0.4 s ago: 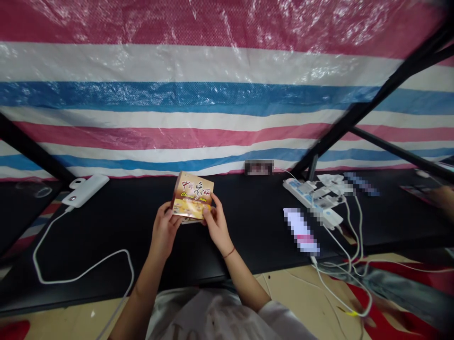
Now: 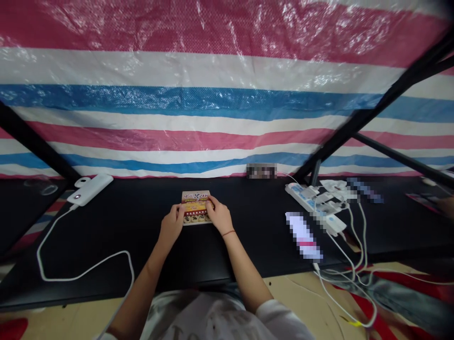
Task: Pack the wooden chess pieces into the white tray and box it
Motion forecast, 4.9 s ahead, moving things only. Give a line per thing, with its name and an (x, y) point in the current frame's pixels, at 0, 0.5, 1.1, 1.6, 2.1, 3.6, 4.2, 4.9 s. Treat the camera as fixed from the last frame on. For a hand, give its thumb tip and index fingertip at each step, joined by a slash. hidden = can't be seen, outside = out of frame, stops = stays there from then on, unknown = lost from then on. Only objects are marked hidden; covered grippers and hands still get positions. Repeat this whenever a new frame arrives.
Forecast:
printed chess box lid: (196, 202) (195, 206) (195, 204) (195, 204) (195, 204) (165, 196) (163, 196) (160, 204)
white tray of chess pieces: (196, 218) hidden hidden hidden hidden (186, 206) (195, 204) (193, 205)
left hand: (181, 207)/(183, 207) (182, 217)/(181, 213) (171, 199)/(170, 206) (172, 201)/(170, 209) (173, 201)/(170, 210) (161, 197)/(159, 186) (174, 202)/(177, 200) (174, 209)/(177, 202)
right hand: (209, 202)/(207, 197) (207, 212)/(207, 201) (215, 196)/(216, 202) (214, 198)/(216, 205) (214, 200)/(216, 206) (178, 184)/(177, 179) (209, 198)/(206, 199) (207, 200)/(203, 201)

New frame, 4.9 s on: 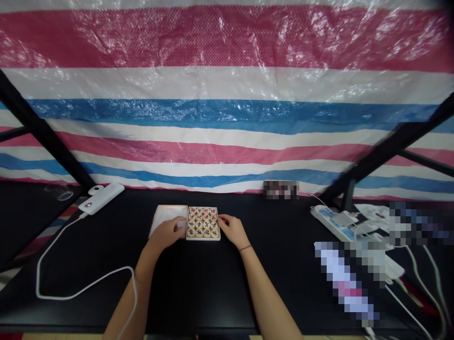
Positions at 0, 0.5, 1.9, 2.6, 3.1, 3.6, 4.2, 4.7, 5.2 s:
round wooden chess piece: hidden hidden hidden hidden (194, 207) (239, 206) (233, 207) stops
left hand: (182, 227)/(186, 219) (190, 212)/(187, 212) (188, 209)/(187, 211) (191, 211)/(189, 213) (197, 207)/(198, 206) (197, 206)/(198, 204) (191, 207)/(192, 203) (190, 207)/(193, 205) (196, 209)/(193, 214)
right hand: (219, 219)/(215, 219) (217, 221)/(213, 221) (231, 211)/(231, 207) (225, 214)/(223, 212) (214, 216)/(212, 211) (236, 206)/(234, 204) (234, 209)/(233, 206) (233, 209)/(233, 208) (226, 210)/(226, 206)

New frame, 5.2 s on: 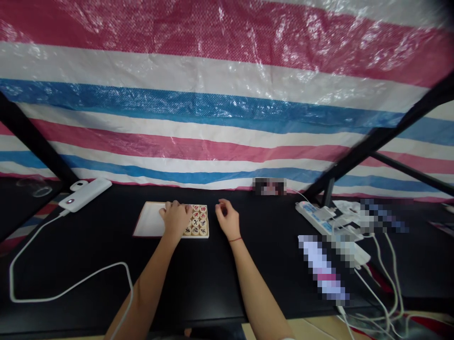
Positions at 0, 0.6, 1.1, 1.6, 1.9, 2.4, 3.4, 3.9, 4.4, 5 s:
round wooden chess piece: hidden (191, 202) (233, 202) (231, 203) (230, 203) hidden hidden hidden hidden hidden
round wooden chess piece: hidden hidden (193, 203) (195, 207) (203, 211) (230, 202) stops
round wooden chess piece: hidden hidden hidden hidden hidden hidden hidden hidden (203, 207) (237, 204)
left hand: (187, 205)/(185, 210) (191, 204)/(189, 205) (195, 206)/(192, 203) (197, 210)/(199, 204) (201, 215)/(206, 207) (200, 212)/(203, 203) (188, 206)/(188, 207) (197, 207)/(193, 212) (202, 206)/(200, 206) (196, 204)/(192, 196)
right hand: (218, 205)/(218, 202) (209, 210)/(208, 205) (231, 204)/(230, 201) (221, 206)/(220, 204) (202, 215)/(204, 210) (232, 204)/(231, 201) (228, 204)/(229, 201) (207, 209)/(207, 207) (207, 212)/(207, 205) (233, 206)/(233, 203)

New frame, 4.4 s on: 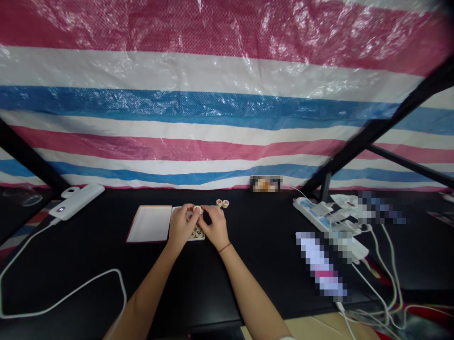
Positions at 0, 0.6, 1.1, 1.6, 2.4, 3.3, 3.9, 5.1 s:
round wooden chess piece: (198, 210) (233, 204) hidden hidden hidden hidden hidden hidden
round wooden chess piece: hidden (187, 202) (221, 206) (232, 204) stops
round wooden chess piece: hidden hidden hidden hidden hidden hidden (227, 201) (239, 206)
round wooden chess piece: hidden hidden hidden hidden hidden hidden (195, 203) (245, 204)
left hand: (197, 209)/(195, 208) (190, 206)/(186, 198) (201, 216)/(202, 206) (194, 212)/(197, 204) (190, 211)/(194, 204) (199, 208)/(197, 209) (194, 205)/(193, 201) (199, 214)/(201, 204)
right hand: (202, 214)/(201, 207) (229, 206)/(229, 203) (221, 207)/(220, 204) (232, 208)/(232, 204) (231, 206)/(230, 202) (205, 211)/(203, 207) (226, 204)/(227, 198) (243, 204)/(247, 199)

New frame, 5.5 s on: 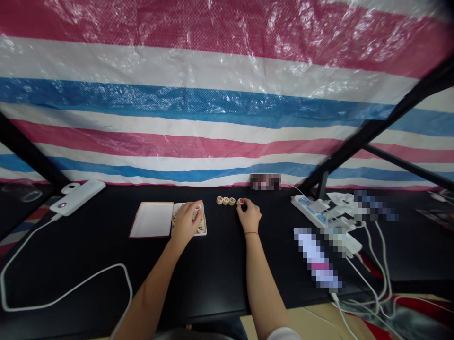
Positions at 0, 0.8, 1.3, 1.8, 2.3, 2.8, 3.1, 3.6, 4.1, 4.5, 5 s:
round wooden chess piece: hidden hidden hidden hidden hidden (193, 211) (218, 206) (219, 209) (219, 209) hidden hidden
round wooden chess piece: hidden hidden hidden hidden hidden hidden (182, 204) (197, 214) (226, 202) (221, 207) (220, 205)
left hand: (199, 210)/(203, 202) (198, 210)/(202, 204) (170, 204)/(174, 201) (177, 212)/(177, 214) (179, 213)/(180, 213) (194, 213)/(193, 209) (186, 207)/(183, 200) (194, 217)/(197, 208) (195, 216)/(198, 206) (192, 216)/(196, 209) (190, 214)/(194, 210)
right hand: (240, 205)/(241, 201) (238, 204)/(239, 201) (222, 203)/(218, 201) (200, 211)/(198, 212) (201, 210)/(199, 211) (197, 216)/(196, 209) (218, 207)/(217, 202) (199, 218)/(199, 211) (223, 206)/(224, 202) (221, 211)/(220, 210) (222, 208)/(221, 205)

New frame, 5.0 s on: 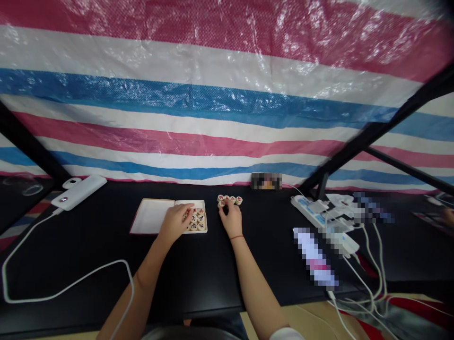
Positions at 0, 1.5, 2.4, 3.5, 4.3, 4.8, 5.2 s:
round wooden chess piece: hidden hidden hidden (188, 200) (202, 212) (233, 205) (231, 206)
left hand: (191, 212)/(195, 208) (182, 205)/(180, 207) (187, 209)/(185, 213) (193, 203)/(190, 195) (198, 216)/(204, 207) (200, 213)/(204, 204) (197, 211)/(201, 206)
right hand: (223, 207)/(222, 204) (205, 210)/(200, 210) (204, 210)/(201, 210) (233, 202)/(236, 200) (202, 217)/(202, 212) (230, 206)/(231, 204) (231, 210)/(231, 207)

